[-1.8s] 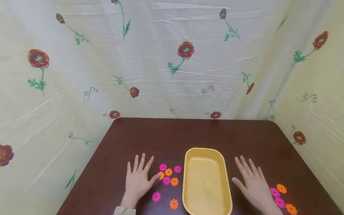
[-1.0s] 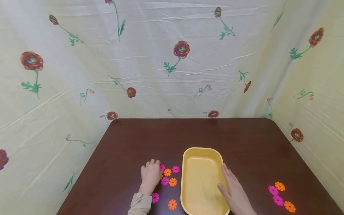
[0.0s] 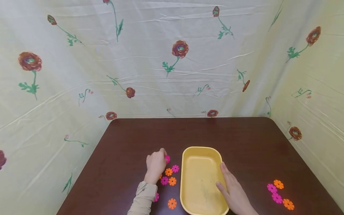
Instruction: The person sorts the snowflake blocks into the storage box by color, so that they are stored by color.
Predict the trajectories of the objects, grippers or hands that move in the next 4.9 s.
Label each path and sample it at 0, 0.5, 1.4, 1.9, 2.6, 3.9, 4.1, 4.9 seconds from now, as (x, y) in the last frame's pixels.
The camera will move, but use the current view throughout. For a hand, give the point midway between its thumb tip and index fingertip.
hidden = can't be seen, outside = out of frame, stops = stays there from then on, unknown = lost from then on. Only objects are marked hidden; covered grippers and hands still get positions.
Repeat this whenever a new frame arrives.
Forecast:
pink snowflake block: (167, 159) (198, 154) hidden hidden (209, 163) stops
pink snowflake block: (175, 168) (175, 168) (175, 168) (175, 168) (175, 168) (176, 165) (178, 153) (206, 147)
left hand: (161, 157) (191, 151) (206, 159) (207, 160) (168, 144) (170, 163) (172, 152) (199, 145)

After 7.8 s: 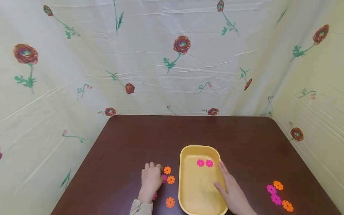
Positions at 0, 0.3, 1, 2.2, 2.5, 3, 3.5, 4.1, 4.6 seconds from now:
pink snowflake block: (164, 179) (163, 178) (164, 176) (199, 153) (209, 159) (211, 172) stops
left hand: (158, 173) (158, 177) (158, 175) (193, 150) (201, 159) (205, 169) (205, 168) (206, 159) (168, 155)

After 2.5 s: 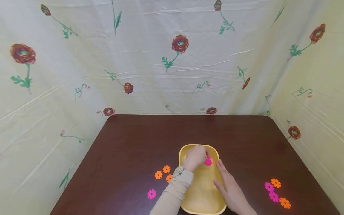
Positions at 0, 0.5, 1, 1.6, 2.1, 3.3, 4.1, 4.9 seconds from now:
pink snowflake block: (208, 158) (210, 171) stops
pink snowflake block: (152, 194) (152, 194) (152, 194) (152, 194) hidden (154, 193) (162, 176) (198, 157)
left hand: (200, 158) (204, 168) (204, 167) (205, 158) (168, 154) (149, 194) (158, 178) (190, 156)

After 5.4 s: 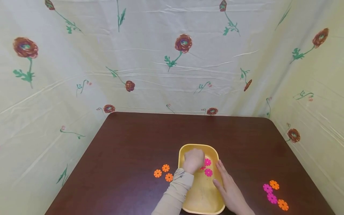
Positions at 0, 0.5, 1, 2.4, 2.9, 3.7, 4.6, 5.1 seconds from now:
orange snowflake block: (157, 173) (157, 173) (157, 173) (157, 173) (157, 173) (159, 173) (174, 157) (198, 156)
left hand: (196, 162) (195, 164) (196, 163) (165, 153) (154, 167) (154, 172) (168, 154) (192, 155)

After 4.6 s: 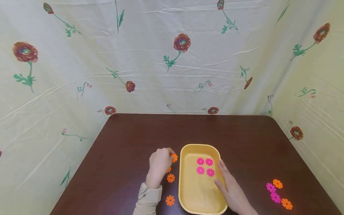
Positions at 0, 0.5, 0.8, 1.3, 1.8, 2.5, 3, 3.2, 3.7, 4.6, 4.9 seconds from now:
orange snowflake block: (174, 158) (199, 156) (207, 167) (212, 184) stops
left hand: (169, 155) (193, 155) (200, 164) (205, 176) (205, 172) (201, 160) (177, 148) (170, 154) (165, 164) (163, 167) (161, 166)

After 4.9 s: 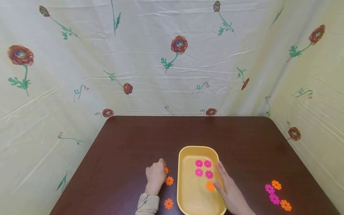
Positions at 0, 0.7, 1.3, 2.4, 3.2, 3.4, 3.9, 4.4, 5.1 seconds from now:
orange snowflake block: (166, 170) (176, 158) (201, 162) (202, 186) stops
left hand: (159, 169) (170, 155) (194, 160) (196, 179) (194, 177) (194, 178) (199, 162) (176, 154) (166, 175)

